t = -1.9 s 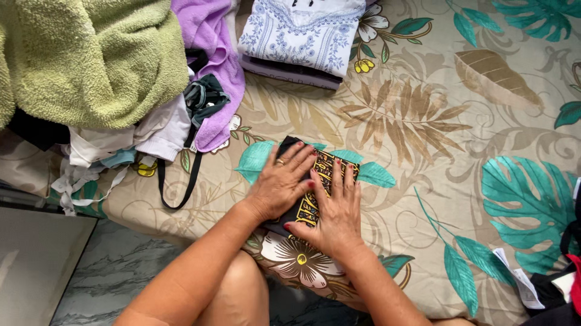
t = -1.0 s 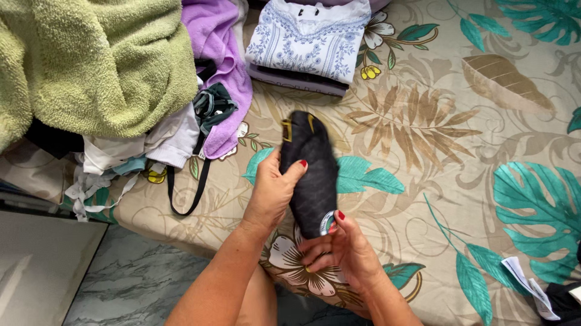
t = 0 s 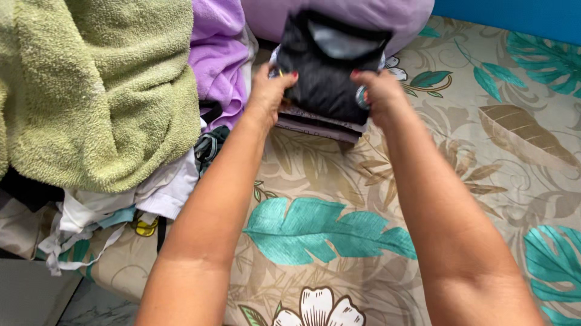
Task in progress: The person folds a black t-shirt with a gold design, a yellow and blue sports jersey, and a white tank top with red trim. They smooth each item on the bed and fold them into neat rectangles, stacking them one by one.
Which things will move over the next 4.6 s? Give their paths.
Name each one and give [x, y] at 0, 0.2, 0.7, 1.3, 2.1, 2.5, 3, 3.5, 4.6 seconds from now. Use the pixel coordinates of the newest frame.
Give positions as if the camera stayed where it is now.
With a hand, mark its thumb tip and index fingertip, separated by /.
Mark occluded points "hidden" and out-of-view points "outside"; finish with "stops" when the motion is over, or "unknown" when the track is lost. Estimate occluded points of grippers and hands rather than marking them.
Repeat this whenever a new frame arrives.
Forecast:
black t-shirt with gold design: [330, 68] [327, 74] [326, 82] [326, 86] [315, 100] stops
yellow and blue sports jersey: hidden hidden hidden hidden outside outside outside hidden [410, 274]
left hand: [295, 74]/[283, 58] [291, 84]/[279, 69] [295, 91]/[282, 69] [314, 96]/[308, 75] outside outside outside outside outside/[348, 323]
right hand: [356, 75]/[363, 66] [353, 87]/[370, 63] [357, 88]/[363, 63] [321, 104]/[327, 80] outside outside outside outside outside

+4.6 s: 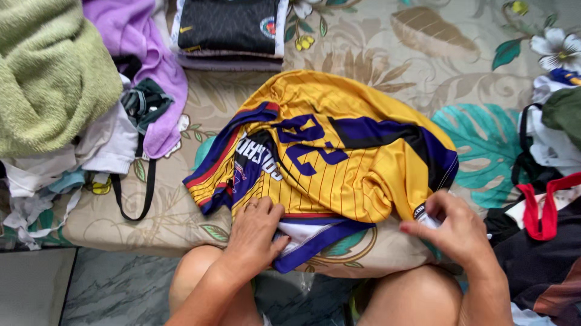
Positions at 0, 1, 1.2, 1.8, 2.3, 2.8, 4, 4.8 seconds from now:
yellow and blue sports jersey: [327, 163] [327, 149] [326, 149] [314, 104] [318, 108] [327, 140] [329, 132] [327, 146]
left hand: [287, 239]/[282, 216] [170, 173]/[161, 162] [164, 162]/[147, 149] [109, 59]/[117, 41] [92, 150]/[106, 135] [181, 153]/[167, 133] [179, 86]/[182, 71] [177, 58]/[179, 55]
right hand: [408, 218]/[430, 208] [480, 171]/[493, 169] [465, 171]/[491, 155] [485, 155]/[478, 144] [495, 175]/[486, 166] [488, 130]/[488, 130] [484, 56]/[489, 48] [477, 58]/[489, 51]

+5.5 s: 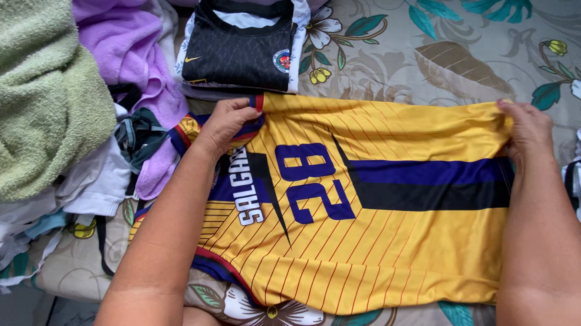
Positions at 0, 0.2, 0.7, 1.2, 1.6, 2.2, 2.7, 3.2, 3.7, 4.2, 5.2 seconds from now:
yellow and blue sports jersey: [340, 195] [335, 192] [334, 189] [331, 191] [338, 184] [331, 181] [338, 190] [347, 206] [354, 194] [354, 208] [327, 191]
left hand: [256, 108]/[263, 105] [262, 102]/[265, 107] [267, 114]/[252, 105] [247, 303]/[268, 290] [252, 230]/[251, 219] [279, 247]/[269, 234] [251, 275]/[239, 265] [231, 292]/[223, 273] [235, 206]/[239, 194] [188, 289]/[209, 270] [166, 271]/[202, 253]
right hand: [497, 108]/[501, 108] [502, 102]/[506, 97] [503, 116]/[523, 104] [502, 285]/[498, 264] [529, 224]/[531, 219] [524, 216]/[527, 220] outside outside [547, 221]/[575, 177] outside [524, 288]/[513, 281]

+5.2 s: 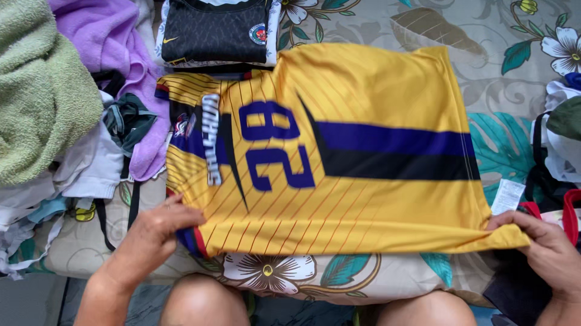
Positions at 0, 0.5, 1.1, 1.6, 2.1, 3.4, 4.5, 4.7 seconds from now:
yellow and blue sports jersey: [318, 154] [322, 156] [316, 163] [324, 172] [316, 170] [307, 161] [314, 183] [307, 185]
left hand: [168, 235]/[201, 217] [203, 201]/[201, 197] [148, 187]/[150, 187] [187, 196]/[175, 178] [121, 206]/[107, 189] [260, 83]/[269, 75] [217, 191]/[223, 179] [207, 201]/[215, 192]
right hand: [507, 234]/[497, 229] [476, 200]/[481, 178] [470, 205]/[463, 199] [421, 207]/[424, 176] [418, 205]/[421, 172] [447, 85]/[455, 72] [510, 206]/[499, 194] [515, 198]/[503, 184]

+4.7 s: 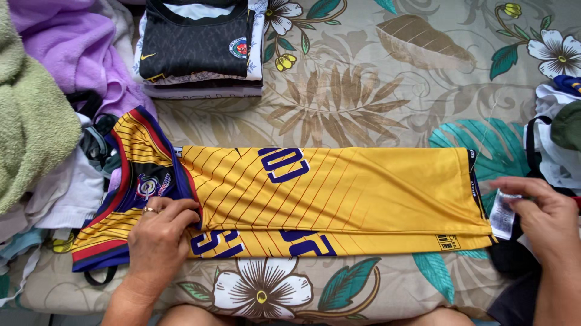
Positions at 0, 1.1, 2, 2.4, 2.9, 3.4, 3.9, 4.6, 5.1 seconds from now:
yellow and blue sports jersey: [295, 201] [300, 197] [356, 210] [262, 217] [251, 215] [256, 217] [252, 216] [233, 225] [229, 229]
left hand: [187, 226]/[196, 216] [131, 145]/[127, 145] [376, 248]/[382, 196] [194, 214]/[205, 173] [185, 229]/[167, 167] [266, 209]/[256, 169] [273, 230]/[267, 188] [206, 200]/[219, 172] [242, 224]/[234, 191]
right hand: [507, 205]/[495, 191] [446, 186]/[474, 185] [534, 163]/[540, 136] [267, 199]/[250, 171] [290, 255]/[277, 188] [293, 256]/[287, 186] [332, 226]/[352, 188] [248, 208]/[244, 172] [267, 215]/[289, 174]

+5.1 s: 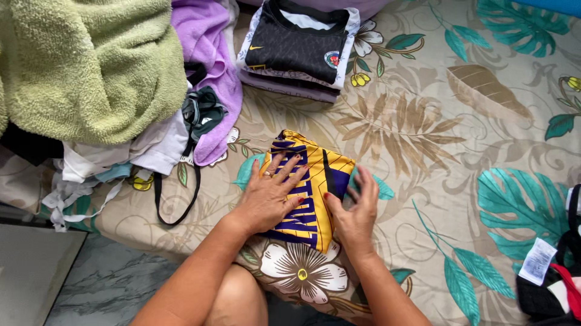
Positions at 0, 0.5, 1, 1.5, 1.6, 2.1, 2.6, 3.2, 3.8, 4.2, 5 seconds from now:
yellow and blue sports jersey: [304, 192] [299, 183] [307, 171] [310, 168] [318, 114] [322, 26] [323, 19] [314, 27] [333, 50] stops
white tank top with red trim: [569, 290] [569, 290] [569, 290] [569, 290] [569, 290] [569, 290] [569, 290] [569, 290] outside outside [373, 206]
left hand: [302, 198]/[305, 167] [328, 182]/[313, 159] [294, 179]/[293, 164] [270, 172]/[277, 147] [272, 125]/[275, 89] [283, 33]/[278, 23] [320, 18]/outside [339, 37]/[341, 22] outside outside [352, 165]/[360, 155]
right hand: [325, 197]/[354, 167] [314, 225]/[320, 196] [388, 195]/[333, 175] [340, 162]/[338, 145] [352, 113]/[350, 93] [352, 43]/[375, 18] [311, 35]/[324, 10] [344, 73]/[353, 52] outside outside [442, 202]/[448, 199]

